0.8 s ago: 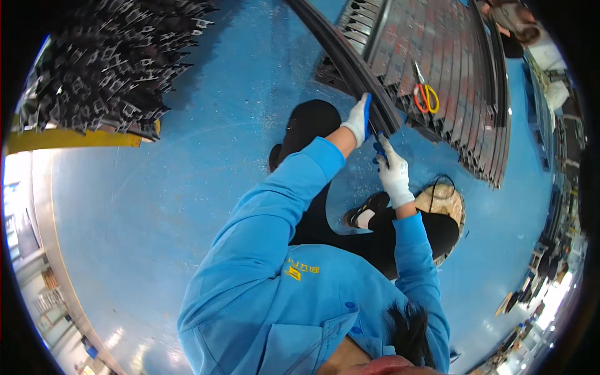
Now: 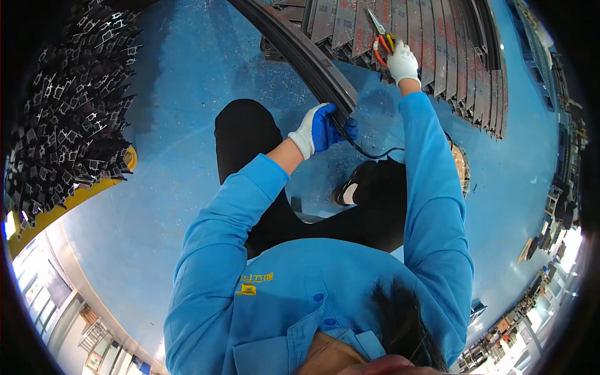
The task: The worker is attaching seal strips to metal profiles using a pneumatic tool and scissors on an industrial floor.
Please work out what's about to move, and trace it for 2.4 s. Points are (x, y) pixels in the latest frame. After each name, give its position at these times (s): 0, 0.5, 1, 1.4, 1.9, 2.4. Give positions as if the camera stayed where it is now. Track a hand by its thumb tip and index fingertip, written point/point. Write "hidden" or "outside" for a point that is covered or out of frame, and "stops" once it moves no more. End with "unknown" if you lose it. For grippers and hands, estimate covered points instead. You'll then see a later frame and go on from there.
scissors with orange and yellow handles: (382, 39) (402, 84) (360, 188) (360, 180) (358, 182) (397, 64)
long dark metal profile: (295, 45) (303, 50) (306, 47) (308, 48) (311, 50) (290, 33)
black rubber seal strip: (372, 156) (380, 156) (391, 153) (391, 156) (390, 154) (388, 148)
left hand: (331, 103)/(346, 104) (340, 102)/(358, 107) (344, 97)/(367, 106) (344, 96)/(368, 107) (346, 96)/(371, 108) (346, 102)/(364, 107)
right hand: (386, 50)/(394, 39) (391, 81)/(396, 75) (369, 186)/(356, 179) (364, 167)/(355, 170) (357, 173)/(351, 176) (393, 70)/(403, 62)

